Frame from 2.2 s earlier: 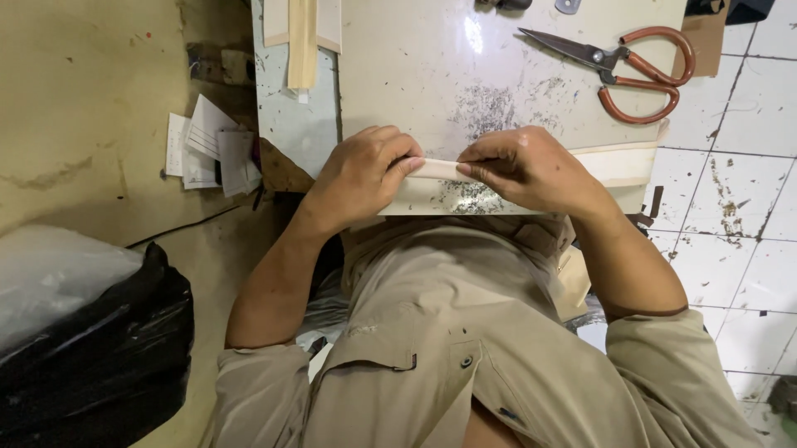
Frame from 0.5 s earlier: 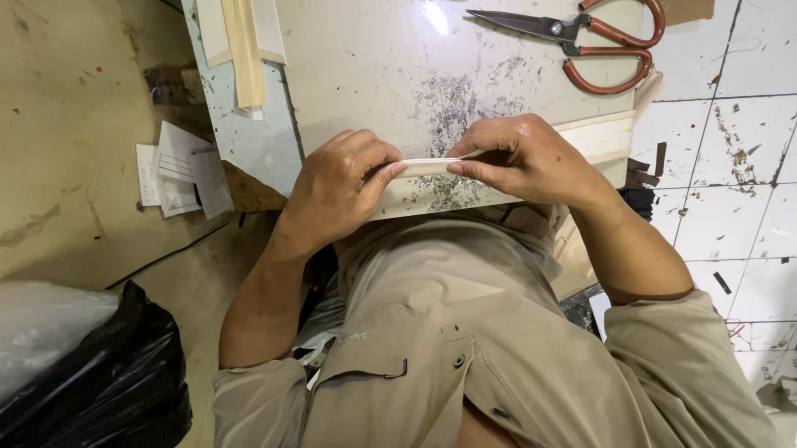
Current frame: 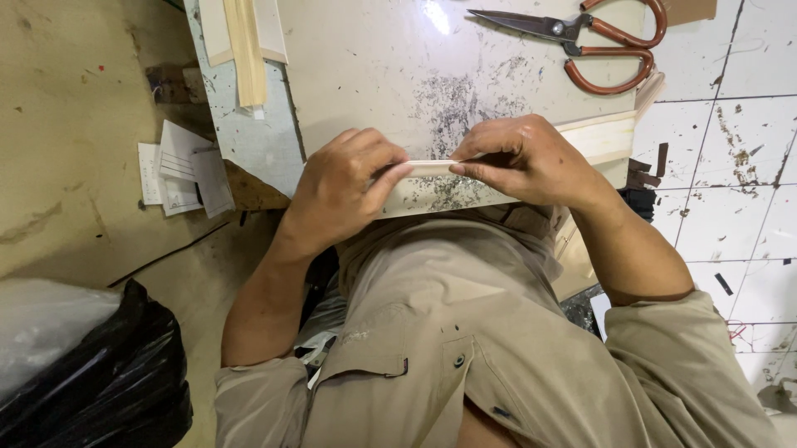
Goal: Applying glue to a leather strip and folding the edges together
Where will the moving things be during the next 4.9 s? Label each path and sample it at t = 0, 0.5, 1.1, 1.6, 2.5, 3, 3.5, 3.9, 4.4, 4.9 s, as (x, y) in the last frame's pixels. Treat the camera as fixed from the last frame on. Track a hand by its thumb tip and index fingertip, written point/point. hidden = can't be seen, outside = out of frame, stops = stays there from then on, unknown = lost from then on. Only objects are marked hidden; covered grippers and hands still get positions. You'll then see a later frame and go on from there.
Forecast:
long beige leather strip: (436, 167) (453, 163) (452, 164) (452, 161) (442, 162) (457, 159) (454, 161) (452, 161) stops
left hand: (406, 168)/(409, 164) (426, 159)/(429, 161) (426, 162)/(429, 162) (421, 159)/(423, 161) (412, 162)/(416, 159) (434, 161)/(435, 157) stops
right hand: (453, 168)/(444, 168) (472, 167)/(464, 157) (472, 168)/(461, 162) (476, 167)/(480, 153) (456, 167)/(451, 148) (463, 168)/(461, 150) (468, 165)/(464, 152) (471, 164)/(463, 156) (471, 164)/(462, 158) (465, 168)/(460, 162)

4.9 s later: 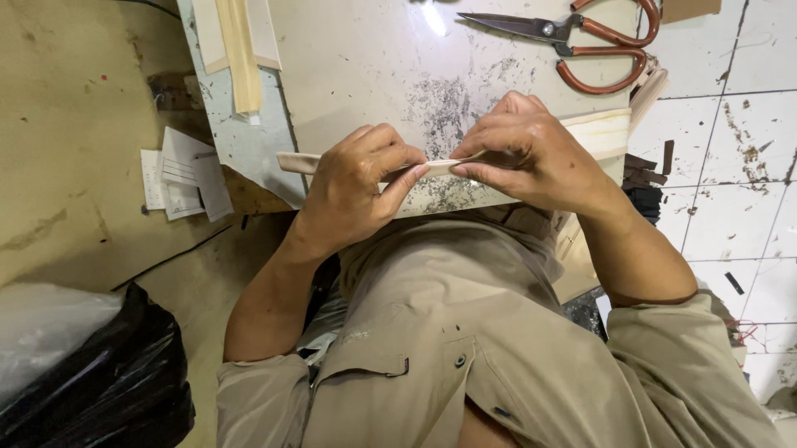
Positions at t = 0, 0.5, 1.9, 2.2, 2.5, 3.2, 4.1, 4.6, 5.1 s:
long beige leather strip: (440, 167) (434, 165) (419, 167) (422, 168) (424, 167) (425, 166) (425, 167) (423, 170) (418, 172)
left hand: (421, 166)/(424, 164) (422, 167)/(426, 164) (368, 168)/(367, 170) (367, 168)/(368, 170) (367, 167)/(366, 170) stops
right hand: (457, 171)/(452, 165) (442, 176)/(441, 169) (444, 176)/(442, 156) (447, 174)/(444, 161) (456, 170)/(450, 161) (463, 170)/(451, 157) (464, 169)/(451, 162) (462, 173)/(449, 166) (448, 173)/(435, 167)

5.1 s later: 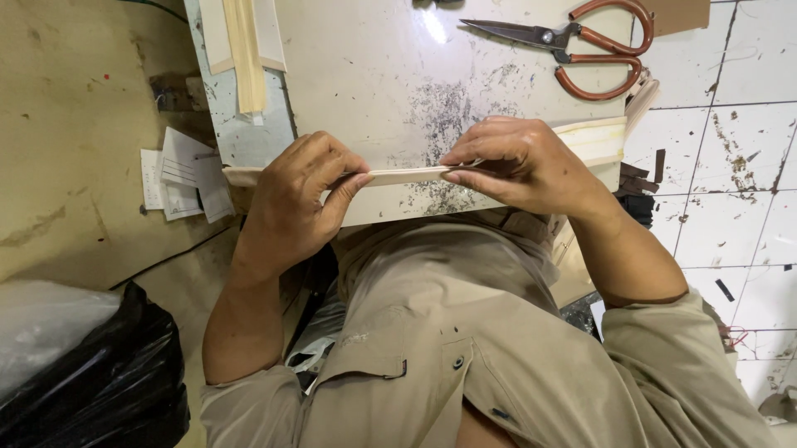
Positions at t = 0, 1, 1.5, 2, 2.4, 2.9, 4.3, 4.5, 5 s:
left hand: (365, 171)/(366, 174) (404, 187)/(405, 170) (375, 174)/(374, 174) (371, 171)/(370, 172) (371, 170)/(371, 170) (371, 170)/(370, 171) (368, 172)/(370, 173) stops
right hand: (450, 176)/(438, 170) (433, 180)/(426, 175) (451, 181)/(442, 162) (457, 176)/(444, 164) (459, 173)/(445, 165) (461, 179)/(447, 168) (451, 177)/(441, 173) (442, 177)/(433, 174) (433, 179)/(425, 180)

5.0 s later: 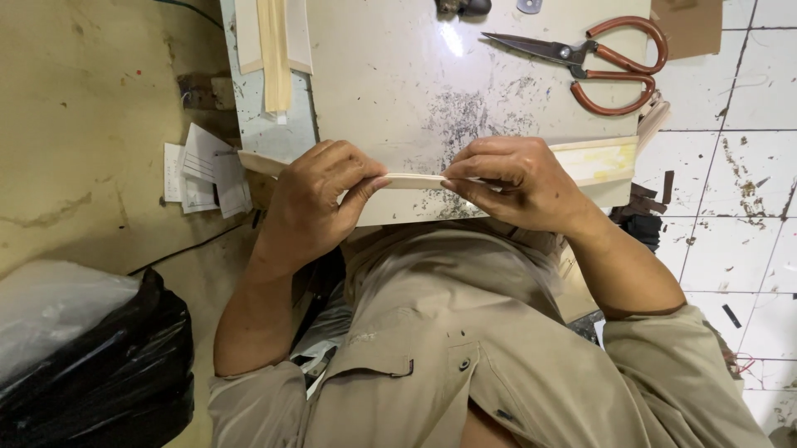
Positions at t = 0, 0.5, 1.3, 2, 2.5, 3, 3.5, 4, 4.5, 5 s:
long beige leather strip: (426, 182) (424, 179) (428, 174) (429, 173) (430, 173) (428, 168) (420, 158) (435, 168) stops
left hand: (384, 175)/(384, 178) (416, 182)/(415, 175) (368, 170)/(368, 171) (367, 162)/(369, 167) (368, 162)/(370, 167) (364, 163)/(364, 166) (385, 170)/(384, 156) (418, 170)/(420, 164) (415, 165)/(415, 163) (413, 164)/(414, 163)
right hand: (449, 183)/(441, 184) (441, 186)/(433, 180) (464, 181)/(455, 165) (470, 181)/(457, 166) (472, 178)/(457, 170) (467, 185)/(463, 147) (465, 168)/(465, 162) (471, 171)/(473, 167) (471, 176)/(466, 162) (470, 181)/(465, 161)

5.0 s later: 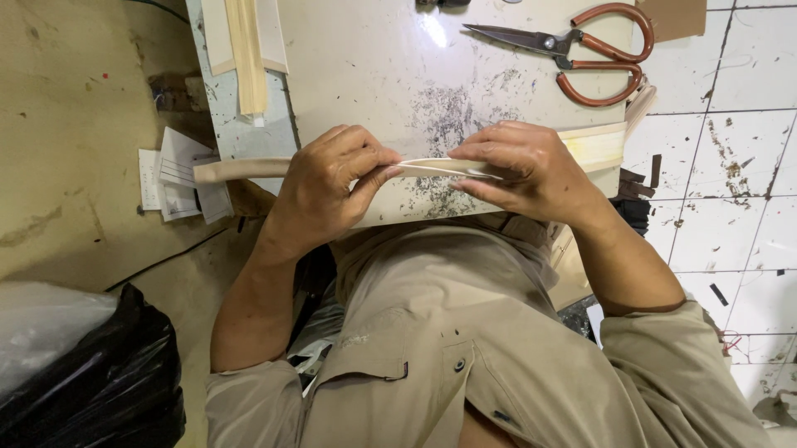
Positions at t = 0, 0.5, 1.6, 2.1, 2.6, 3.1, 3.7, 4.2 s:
long beige leather strip: (418, 167) (420, 170) (419, 172) (414, 172) (413, 173) (410, 176) stops
right hand: (457, 181)/(451, 160) (458, 176)/(449, 164) (457, 176)/(447, 171) (443, 173)/(434, 167) (442, 174)/(434, 169) (435, 180)/(427, 174) (424, 179)/(418, 176) (416, 183)/(411, 181)

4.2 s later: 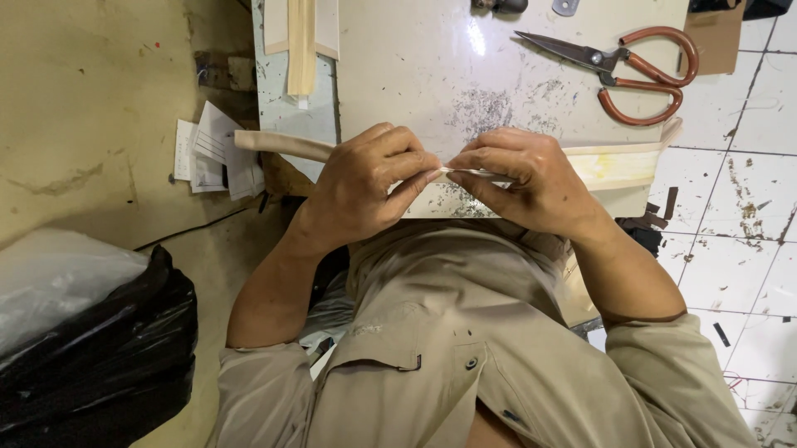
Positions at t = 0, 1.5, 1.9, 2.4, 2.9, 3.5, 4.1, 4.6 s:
long beige leather strip: (445, 172) (466, 156) (460, 159) (455, 161) stops
left hand: (435, 168)/(436, 170) (452, 160)/(454, 151) (436, 163)/(438, 159) (431, 159)/(434, 157) stops
right hand: (455, 177)/(450, 174) (487, 173)/(485, 147) (484, 173)/(492, 158) (488, 171)/(489, 154) (483, 171)/(480, 160) (485, 169)/(478, 163) (484, 168)/(476, 164) (473, 166)/(467, 164)

